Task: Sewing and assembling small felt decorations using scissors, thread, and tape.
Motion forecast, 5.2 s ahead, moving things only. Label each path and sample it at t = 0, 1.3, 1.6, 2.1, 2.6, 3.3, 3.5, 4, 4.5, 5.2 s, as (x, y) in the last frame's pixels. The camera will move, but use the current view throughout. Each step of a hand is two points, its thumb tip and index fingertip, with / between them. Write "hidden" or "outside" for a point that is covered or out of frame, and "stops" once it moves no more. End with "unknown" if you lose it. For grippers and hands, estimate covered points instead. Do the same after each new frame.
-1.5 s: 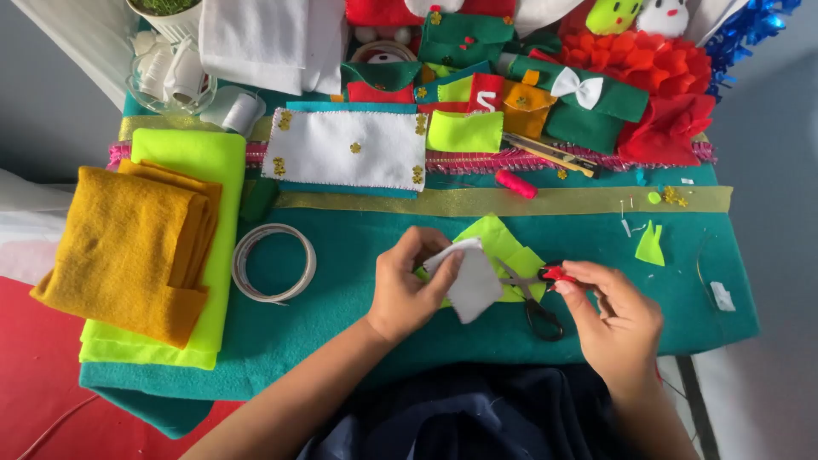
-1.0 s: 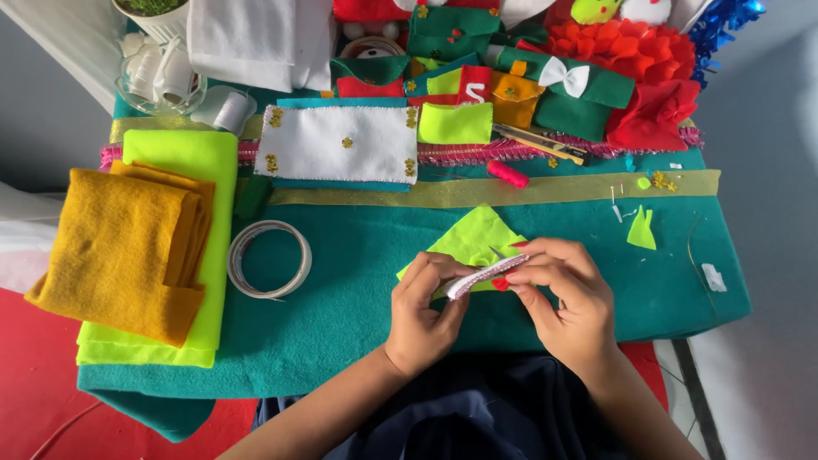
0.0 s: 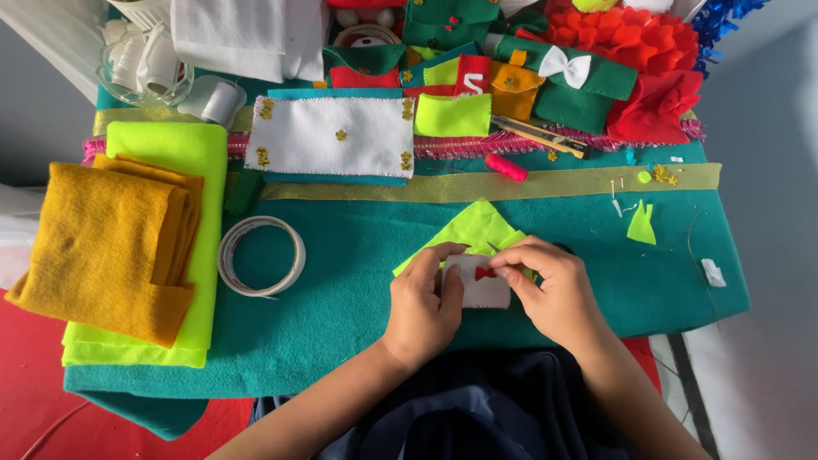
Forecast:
small red felt bow: (484, 272) (478, 279) stops
black-handled scissors: (523, 277) (523, 277) (543, 274) (597, 260) (582, 246) (582, 246) (582, 246) (582, 246) (582, 246) (594, 259)
roll of white tape: (261, 257) (261, 257) (261, 257) (261, 257) (261, 257) (261, 257) (261, 257) (261, 257) (263, 257) (365, 300)
left hand: (449, 267)/(455, 255) (487, 334)/(483, 291) (475, 315)/(483, 288) (463, 309)/(469, 295) (419, 278)/(422, 267) (423, 278)/(429, 271) (425, 278)/(429, 273) (390, 289)/(380, 303) (255, 299)/(277, 274) (372, 327)/(361, 276)
right hand: (500, 260)/(491, 261) (535, 312)/(545, 236) (547, 313)/(559, 254) (592, 293)/(626, 249) (477, 285)/(477, 275) (478, 285)/(483, 282) (476, 283)/(484, 287) (537, 249)/(540, 244) (559, 236)/(562, 232) (597, 288)/(619, 270)

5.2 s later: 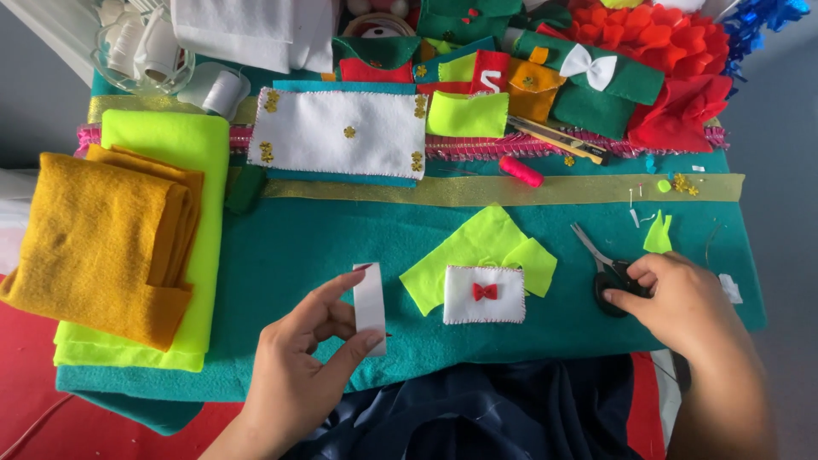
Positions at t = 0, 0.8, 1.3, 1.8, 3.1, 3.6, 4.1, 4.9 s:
black-handled scissors: (608, 270) (496, 284) (447, 280) (436, 282) (471, 244) (608, 271) (608, 271) (619, 276)
roll of white tape: (369, 309) (377, 285) (376, 285) (376, 287) (370, 285) (313, 312) (302, 334) (302, 334)
small strip of white tape: hidden hidden hidden hidden (338, 216) (354, 249) (475, 306) (487, 292)
left hand: (376, 336)/(366, 282) (386, 289)/(382, 275) (386, 290)/(384, 271) (385, 291)/(385, 268) (380, 302)/(332, 219) (368, 307)/(349, 248) (427, 362)/(461, 313) (477, 295)/(473, 245)
right hand: (607, 297)/(630, 278) (512, 321)/(505, 264) (471, 303)/(460, 256) (460, 308)/(452, 259) (487, 294)/(492, 214) (627, 294)/(644, 256) (487, 313)/(482, 291) (622, 299)/(638, 289)

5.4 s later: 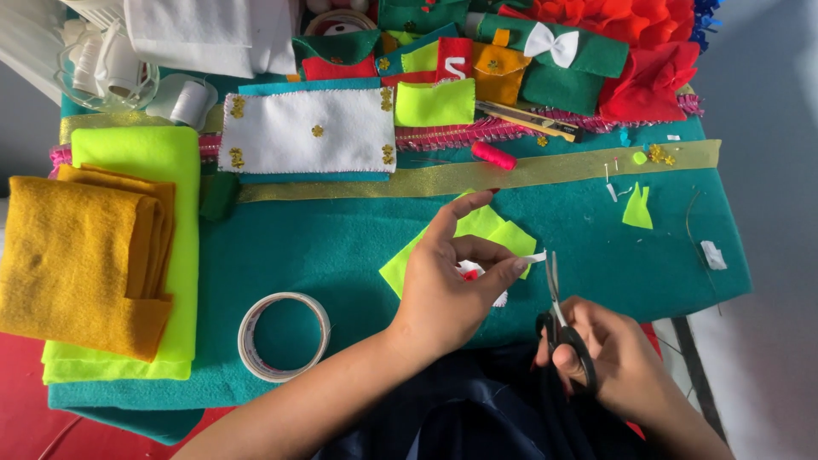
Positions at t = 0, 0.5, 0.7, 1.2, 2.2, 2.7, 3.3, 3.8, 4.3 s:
black-handled scissors: (559, 322) (560, 311) (559, 305) (561, 310) (631, 238) (609, 230) stops
small strip of white tape: (534, 258) (542, 250) (541, 253) (550, 256) (516, 232) (515, 261) (510, 254) (514, 258) (509, 284)
left hand: (525, 264)/(494, 195) (532, 256)/(501, 181) (535, 259)/(508, 184) (535, 261)/(508, 183) (493, 238)/(469, 176) (478, 280)/(446, 198) (513, 330)/(481, 220) (518, 352)/(493, 228) (515, 294)/(457, 207)
right hand: (552, 349)/(586, 350) (560, 342)/(589, 353) (557, 336)/(590, 345) (560, 339)/(549, 337) (603, 257)/(649, 259) (531, 273)/(531, 268) (522, 265)/(519, 270) (531, 264)/(528, 281) (531, 292)/(534, 305)

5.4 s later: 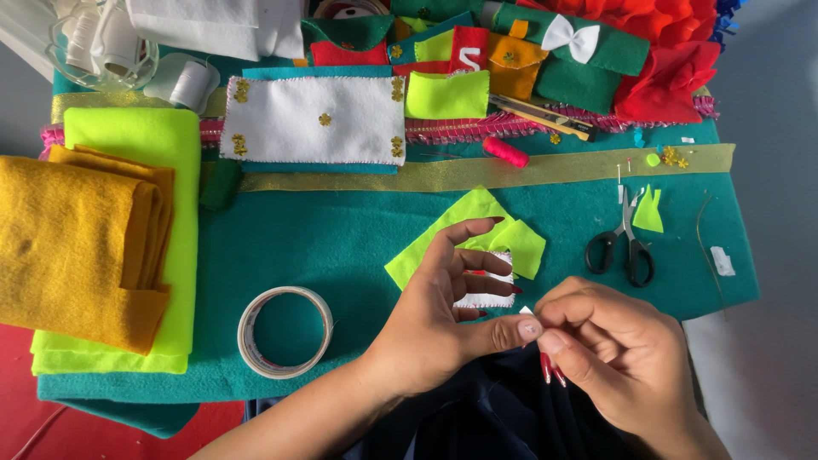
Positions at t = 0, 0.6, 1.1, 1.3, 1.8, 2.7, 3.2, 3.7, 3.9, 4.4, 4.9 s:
left hand: (531, 331)/(496, 227) (530, 341)/(513, 249) (523, 329)/(504, 247) (525, 327)/(502, 246) (522, 325)/(487, 229) (525, 328)/(507, 242) (526, 334)/(507, 242) (530, 338)/(508, 243) (535, 339)/(523, 252) (525, 320)/(510, 243) (523, 327)/(499, 230)
right hand: (543, 333)/(542, 339) (545, 340)/(537, 346) (574, 335)/(554, 345) (552, 336)/(543, 334) (538, 329)/(538, 338) (543, 332)/(533, 346) (544, 334)/(540, 343) (545, 331)/(540, 348) (552, 335)/(543, 347) (558, 333)/(542, 333) (538, 327)/(527, 335)

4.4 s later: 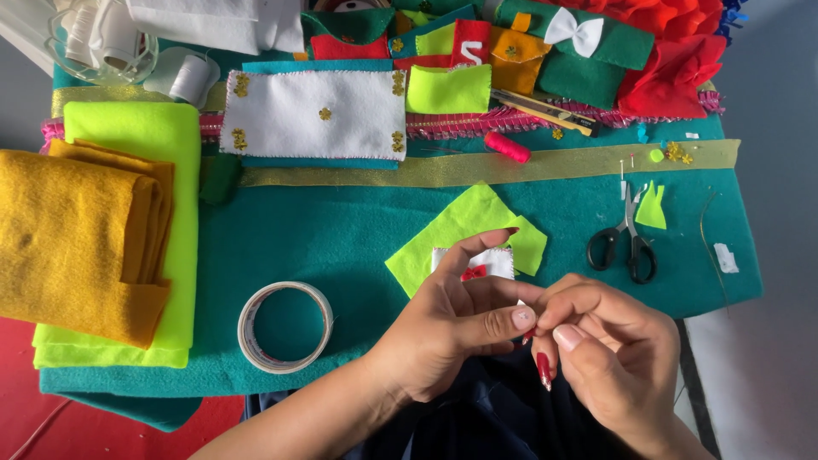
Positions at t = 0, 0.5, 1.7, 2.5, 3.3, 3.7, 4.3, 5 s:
small strip of white tape: (523, 307) (522, 307) (522, 308) (525, 327) (524, 333) (513, 323) (514, 329) (516, 343)
left hand: (526, 317)/(510, 239) (523, 324)/(500, 226) (521, 324)/(499, 230) (514, 329)/(522, 252) (516, 331)/(518, 246) (506, 325)/(512, 247) (509, 330)/(506, 241) (502, 342)/(517, 255)
right hand: (559, 330)/(543, 330) (538, 324)/(527, 332) (539, 323)/(527, 336) (543, 334)/(526, 333) (537, 337)/(528, 343) (538, 332)/(529, 342) (529, 328)/(520, 338) (526, 339)/(519, 346)

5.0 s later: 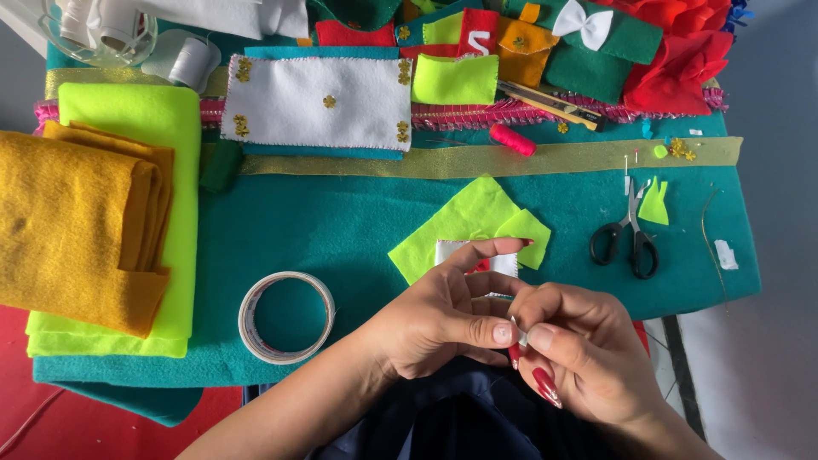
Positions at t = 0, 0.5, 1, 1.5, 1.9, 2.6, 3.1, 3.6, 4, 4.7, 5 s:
small strip of white tape: (521, 336) (519, 342) (517, 334) (515, 330) (523, 340) (504, 311) (504, 312) (503, 312) (517, 330) (552, 280) (527, 288)
left hand: (509, 334)/(522, 248) (509, 339)/(528, 251) (512, 330)/(521, 243) (511, 331)/(515, 239) (510, 339)/(520, 254) (498, 310)/(500, 237) (500, 314)/(500, 233) (496, 314)/(494, 230) (505, 330)/(515, 250) (471, 283)/(474, 260) (468, 272)/(469, 268)
right hand: (531, 332)/(525, 339) (535, 339)/(520, 341) (527, 336)/(524, 338) (523, 336)/(523, 339) (529, 337)/(525, 344) (520, 319)/(513, 329) (518, 322)/(511, 334) (513, 317)/(514, 331) (526, 331)/(520, 333) (562, 285)/(559, 297) (535, 288)/(530, 300)

